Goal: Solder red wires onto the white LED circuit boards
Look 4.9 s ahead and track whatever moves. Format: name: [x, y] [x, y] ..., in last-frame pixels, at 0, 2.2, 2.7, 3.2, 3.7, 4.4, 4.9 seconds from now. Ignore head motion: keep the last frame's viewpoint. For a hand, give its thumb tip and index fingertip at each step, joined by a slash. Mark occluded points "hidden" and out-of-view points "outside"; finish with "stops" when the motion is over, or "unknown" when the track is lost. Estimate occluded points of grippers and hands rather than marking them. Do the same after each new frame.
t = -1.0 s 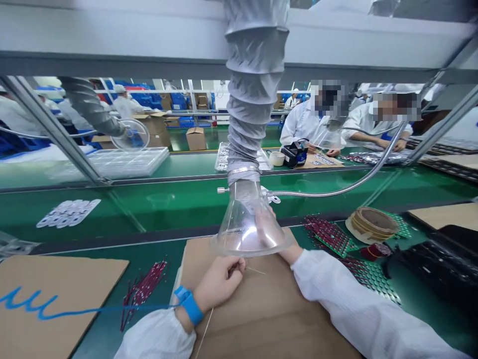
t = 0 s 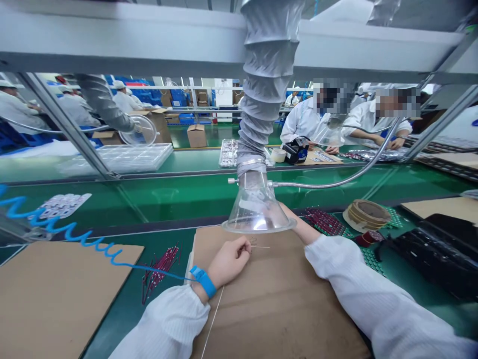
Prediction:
white oval LED circuit board: hidden hidden hidden [212, 243] [231, 262] [233, 269] [230, 271]
white oval LED circuit board: hidden hidden hidden [219, 255] [248, 273] [247, 269] [247, 269]
thin silver solder wire: [239, 253] hidden hidden hidden [207, 299] [209, 275] hidden
right hand: [256, 208]/[258, 212] [260, 294]/[251, 263] [260, 289]/[250, 264] [259, 287]/[249, 263] [255, 292]/[247, 263] [255, 290]/[248, 260] [260, 287]/[255, 260]

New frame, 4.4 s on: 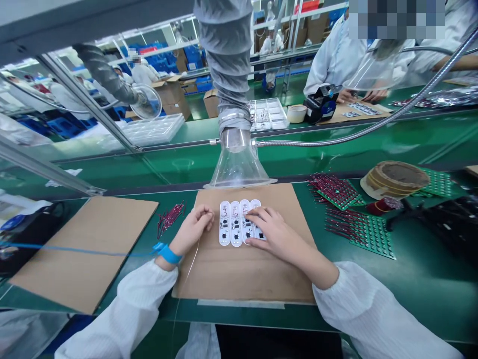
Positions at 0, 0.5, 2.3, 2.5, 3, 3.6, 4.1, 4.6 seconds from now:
black soldering iron: hidden hidden [456, 224] [314, 207] [305, 224] [303, 226] [302, 226] [298, 228]
thin silver solder wire: [203, 225] hidden [206, 208] stops
right hand: [244, 241]/[241, 218] [249, 240]/[247, 218] [401, 195]/[412, 207] [303, 198]/[306, 206] [294, 215]/[295, 223] [290, 217]/[294, 225] [290, 216]/[293, 225] [285, 219]/[290, 227]

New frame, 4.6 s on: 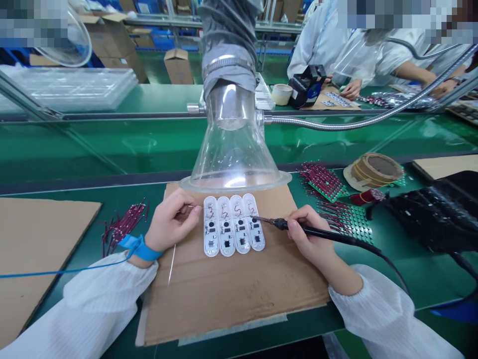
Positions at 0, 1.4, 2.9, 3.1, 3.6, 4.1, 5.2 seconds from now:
black soldering iron: [301, 228] [290, 226] [278, 226] [278, 227] [278, 228] [272, 228] [261, 228]
thin silver solder wire: [183, 212] [179, 210] [176, 209] [176, 209] [175, 208] [177, 209] [172, 210]
left hand: [197, 206]/[195, 212] [188, 201]/[186, 208] [186, 199]/[183, 207] [187, 199]/[184, 206] [184, 200]/[182, 207] [188, 202]/[185, 210] [182, 200]/[179, 207]
right hand: [287, 218]/[290, 226] [278, 218]/[278, 225] [263, 220]/[264, 226] [261, 221]/[263, 226] [264, 219]/[265, 225] [255, 222]/[258, 227] [244, 227]/[246, 225]

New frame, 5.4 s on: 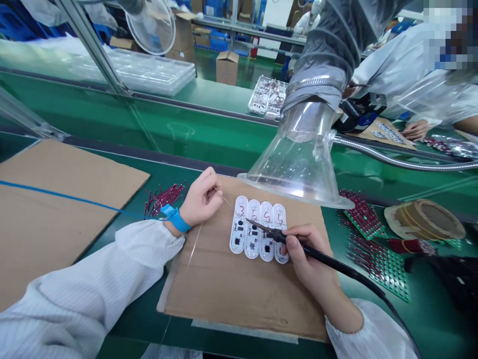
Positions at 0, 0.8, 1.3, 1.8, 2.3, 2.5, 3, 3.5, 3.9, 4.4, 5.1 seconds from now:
black soldering iron: [298, 244] [296, 243] [285, 242] [284, 244] [333, 276] [361, 321] [349, 316] [344, 314] [346, 315] [344, 315] [339, 315]
thin silver solder wire: [210, 197] [210, 198] [210, 198] [209, 197] [221, 217] [246, 238] [249, 243] stops
left hand: [219, 191]/[217, 197] [219, 192]/[217, 197] [220, 193]/[217, 198] [218, 190]/[215, 196] [241, 211]/[240, 215] [265, 237]/[261, 241] [263, 243]/[264, 247] stops
right hand: [282, 235]/[280, 237] [280, 234]/[279, 237] [269, 235]/[268, 233] [268, 236]/[267, 235] [313, 271]/[321, 261] [341, 303]/[344, 299] [333, 299]/[332, 299] [329, 299]/[330, 298] [331, 300]/[332, 299] [328, 300]/[328, 299] [320, 301]/[323, 297]

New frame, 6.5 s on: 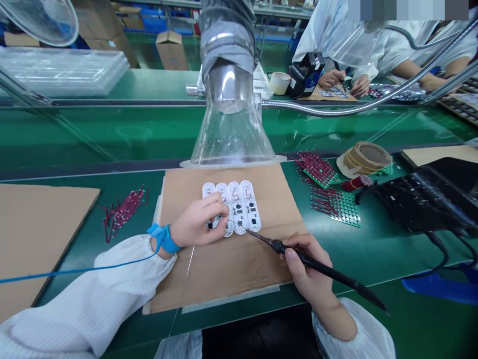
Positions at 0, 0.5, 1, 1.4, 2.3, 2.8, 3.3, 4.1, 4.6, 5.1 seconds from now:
black soldering iron: [296, 254] [296, 252] [295, 252] [295, 252] [298, 251] [285, 248] [280, 249] [281, 250] [280, 249] [275, 249]
thin silver solder wire: [211, 221] [211, 220] [211, 220] [211, 221] [204, 212] [189, 219] stops
left hand: [225, 215]/[226, 221] [225, 217]/[226, 222] [225, 217]/[226, 223] [224, 218]/[225, 223] [219, 211]/[220, 215] [205, 218]/[204, 222] [206, 220]/[207, 224] [206, 220]/[205, 225] stops
right hand: [284, 247]/[283, 246] [284, 244]/[284, 244] [284, 246]/[284, 244] [282, 246]/[282, 244] [288, 247]/[286, 243] [273, 240]/[272, 238] [269, 244]/[268, 244] [269, 244]/[269, 242] [266, 244]/[266, 241] [263, 246]/[263, 241]

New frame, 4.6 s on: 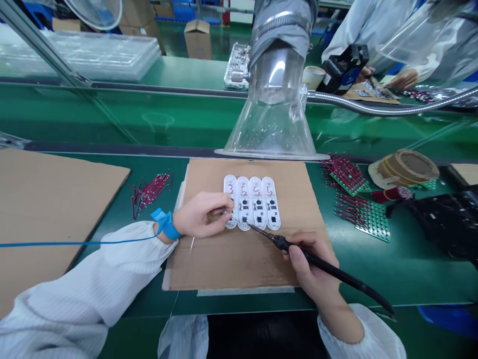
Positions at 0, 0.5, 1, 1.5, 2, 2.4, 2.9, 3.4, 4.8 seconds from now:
black soldering iron: [300, 253] [295, 253] [296, 252] [285, 251] [285, 250] [283, 250] [281, 249] [284, 249] [279, 250]
thin silver solder wire: [213, 212] [212, 212] [201, 202] [206, 208] stops
left hand: [228, 214]/[228, 219] [227, 215]/[226, 221] [219, 202]/[214, 209] [224, 208]/[216, 216] [225, 209]/[216, 217] [225, 210]/[216, 218] [224, 212]/[216, 219] stops
right hand: [285, 246]/[285, 243] [282, 247]/[283, 243] [286, 243]/[283, 239] [273, 241]/[271, 240] [273, 242]/[272, 240] [271, 242]/[270, 240] [268, 244]/[267, 240] [273, 244]/[271, 239] [266, 249]/[266, 239]

